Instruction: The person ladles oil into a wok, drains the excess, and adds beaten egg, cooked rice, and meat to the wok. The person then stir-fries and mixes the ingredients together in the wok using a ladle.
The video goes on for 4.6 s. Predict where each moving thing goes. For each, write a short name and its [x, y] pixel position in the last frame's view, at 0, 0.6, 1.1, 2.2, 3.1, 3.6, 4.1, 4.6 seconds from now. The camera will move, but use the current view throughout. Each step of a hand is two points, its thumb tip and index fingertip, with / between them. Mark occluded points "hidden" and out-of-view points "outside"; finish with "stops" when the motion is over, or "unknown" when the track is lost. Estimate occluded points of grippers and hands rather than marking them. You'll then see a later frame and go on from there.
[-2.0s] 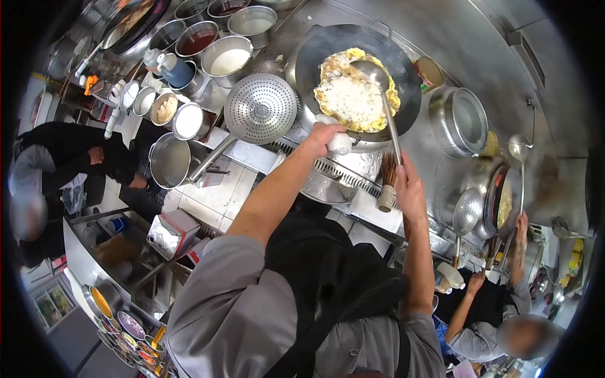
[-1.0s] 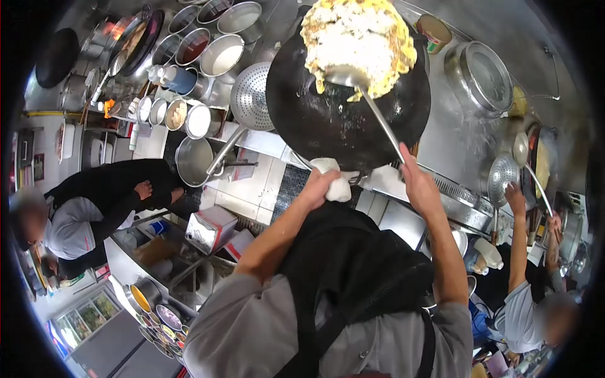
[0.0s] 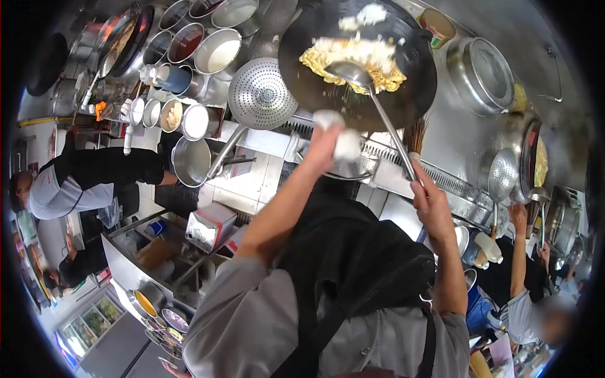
black wok: [357, 64] [359, 46] [359, 46] [363, 46] [356, 46] [359, 46] stops
metal ladle with wooden handle: [383, 115] [394, 82] [398, 78] [388, 82] [376, 95] [381, 88] [396, 101] [412, 100]
white cloth: [344, 140] [351, 116] [352, 114] [349, 114] [356, 115] [357, 115] [352, 112] [349, 113]
rice and egg mixture: [353, 61] [347, 51] [346, 55] [359, 60] [341, 56] [339, 55] [339, 59] [353, 62]
left hand: [340, 130]/[340, 124] [350, 100]/[344, 97] [350, 101]/[345, 98] [349, 102]/[346, 97] [351, 101]/[341, 96] [351, 103]/[341, 98] [349, 99]/[343, 95] [352, 98]/[351, 98]
right hand: [415, 183]/[417, 160] [418, 133]/[420, 110] [423, 142]/[426, 122] [411, 124]/[409, 105] [397, 144]/[402, 127] [399, 146]/[405, 131] [416, 173]/[418, 154] [427, 164]/[429, 145]

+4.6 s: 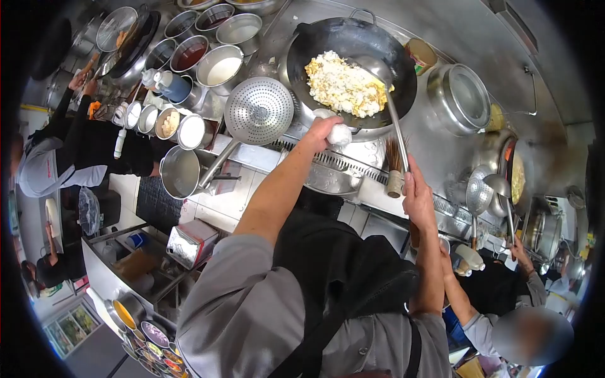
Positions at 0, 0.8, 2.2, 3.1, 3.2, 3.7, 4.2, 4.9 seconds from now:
black wok: [352, 74] [351, 86] [353, 73] [349, 71] stops
metal ladle with wooden handle: [395, 119] [378, 127] [378, 108] [384, 108] [374, 121] [365, 118] [367, 114] [371, 102]
white cloth: [337, 132] [346, 158] [337, 134] stops
rice and egg mixture: [346, 85] [351, 84] [347, 81] [334, 79] stops
left hand: [340, 119]/[339, 119] [344, 148]/[342, 146] [335, 122]/[336, 122] stops
right hand: [408, 175]/[410, 159] [403, 176]/[402, 154] [397, 175]/[401, 149] [397, 165]/[402, 149] [392, 167]/[396, 153] [385, 163]/[387, 146] [386, 161]/[388, 143] [380, 139]/[384, 123]

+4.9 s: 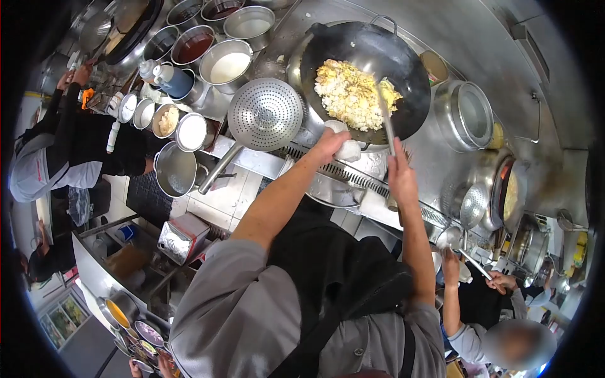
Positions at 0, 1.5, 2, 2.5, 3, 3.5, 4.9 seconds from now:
black wok: [365, 82] [365, 91] [370, 104] [368, 89] [367, 80] [362, 78] [368, 79]
metal ladle with wooden handle: [388, 123] [413, 163] [391, 149] [388, 163] [448, 99] [397, 38] [448, 88]
white cloth: [346, 147] [352, 159] [352, 173] [342, 152] [341, 147] stops
rice and egg mixture: [355, 94] [356, 112] [371, 101] [352, 100] [364, 64] [347, 46] [370, 59]
left hand: [350, 134]/[342, 131] [352, 144]/[355, 139] [352, 161]/[352, 158] [344, 139]/[345, 140] [343, 134]/[343, 130] stops
right hand: [392, 162]/[398, 146] [419, 213]/[424, 198] [411, 198]/[413, 177] [410, 195]/[397, 186] [511, 75]/[494, 88] outside/[411, 11] [488, 65]/[476, 78]

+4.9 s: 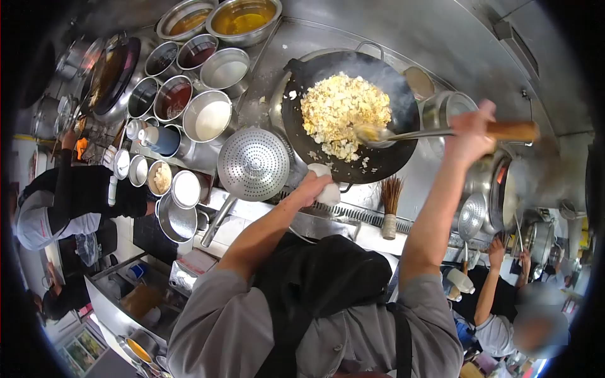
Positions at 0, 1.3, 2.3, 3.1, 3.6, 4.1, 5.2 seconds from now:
black wok: [351, 117] [348, 150] [348, 119] stops
metal ladle with wooden handle: [430, 133] [468, 214] [418, 159] [405, 83] [345, 107] [399, 141] [415, 103]
white cloth: [328, 190] [330, 245] [332, 195] [332, 194] stops
rice and egg mixture: [345, 112] [369, 162] [343, 117] [332, 116] [336, 142] [345, 120] [336, 113]
left hand: [333, 178]/[327, 174] [331, 227]/[326, 213] [333, 181]/[329, 172] [332, 182]/[330, 173] [329, 178]/[324, 168] stops
right hand: [474, 101]/[461, 118] [518, 209]/[501, 218] [444, 130]/[437, 150] [435, 55]/[435, 74] [325, 81]/[338, 96] [401, 115]/[402, 138] [454, 59]/[449, 82]

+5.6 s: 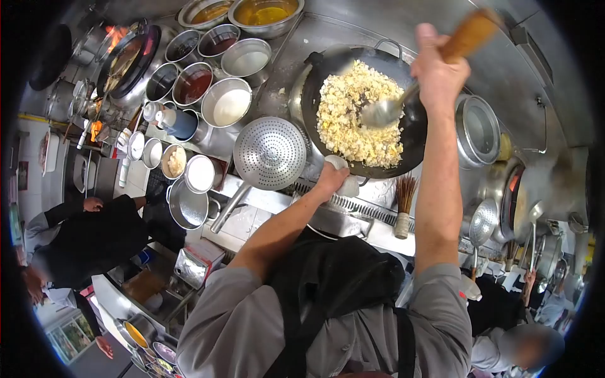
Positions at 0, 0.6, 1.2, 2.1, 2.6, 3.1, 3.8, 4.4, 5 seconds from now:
black wok: [366, 112] [366, 169] [369, 150] [368, 114] stops
metal ladle with wooden handle: [412, 91] [442, 242] [447, 193] [409, 138] [436, 120] [440, 95] [374, 99] [393, 127] [456, 145]
white cloth: [346, 182] [361, 236] [353, 237] [354, 189] stops
rice and egg mixture: [357, 114] [365, 168] [393, 146] [372, 114] [359, 103] [349, 104] [353, 121] [361, 116] [364, 106]
left hand: [347, 169]/[339, 163] [360, 216]/[360, 210] [354, 218]/[350, 208] [352, 176]/[346, 166] [354, 176]/[351, 171] [352, 175]/[351, 173] [348, 174]/[341, 167] stops
right hand: [421, 35]/[426, 62] [481, 209]/[470, 227] [471, 178]/[462, 193] [436, 132]/[431, 147] [473, 92]/[468, 107] [475, 63]/[470, 82] [349, 69]/[366, 87] [403, 109]/[407, 131] [488, 114]/[485, 127]

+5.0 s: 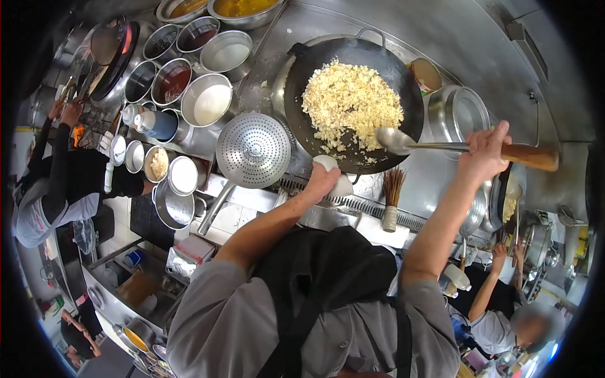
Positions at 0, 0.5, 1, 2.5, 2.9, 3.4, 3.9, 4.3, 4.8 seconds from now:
black wok: [354, 106] [353, 105] [354, 106] [354, 105] [354, 104] [356, 113] [366, 158] [371, 129] [350, 108]
metal ladle with wooden handle: [448, 146] [414, 84] [352, 92] [407, 107] [419, 82] [386, 120] [432, 223] [497, 196] [404, 126]
white cloth: [339, 182] [341, 182] [340, 180] [339, 182] [340, 181] [340, 184] [364, 217] [352, 194] [345, 184]
rice and egg mixture: [351, 103] [337, 106] [341, 121] [348, 99] [341, 105] [354, 133] [360, 161] [362, 146] [362, 118]
left hand: [334, 168]/[327, 161] [337, 168]/[328, 162] [338, 168]/[324, 162] [334, 172]/[332, 165] [334, 170]/[330, 163] [342, 169]/[338, 164] [358, 211]/[362, 207] [350, 188]/[349, 181] [343, 174]/[336, 164]
right hand: [484, 116]/[480, 129] [458, 57]/[454, 77] [340, 58]/[351, 77] [455, 88]/[449, 102] [458, 54]/[454, 73] [406, 77]/[406, 98] [446, 202]/[443, 216] [541, 187]/[523, 202] [418, 107]/[421, 128]

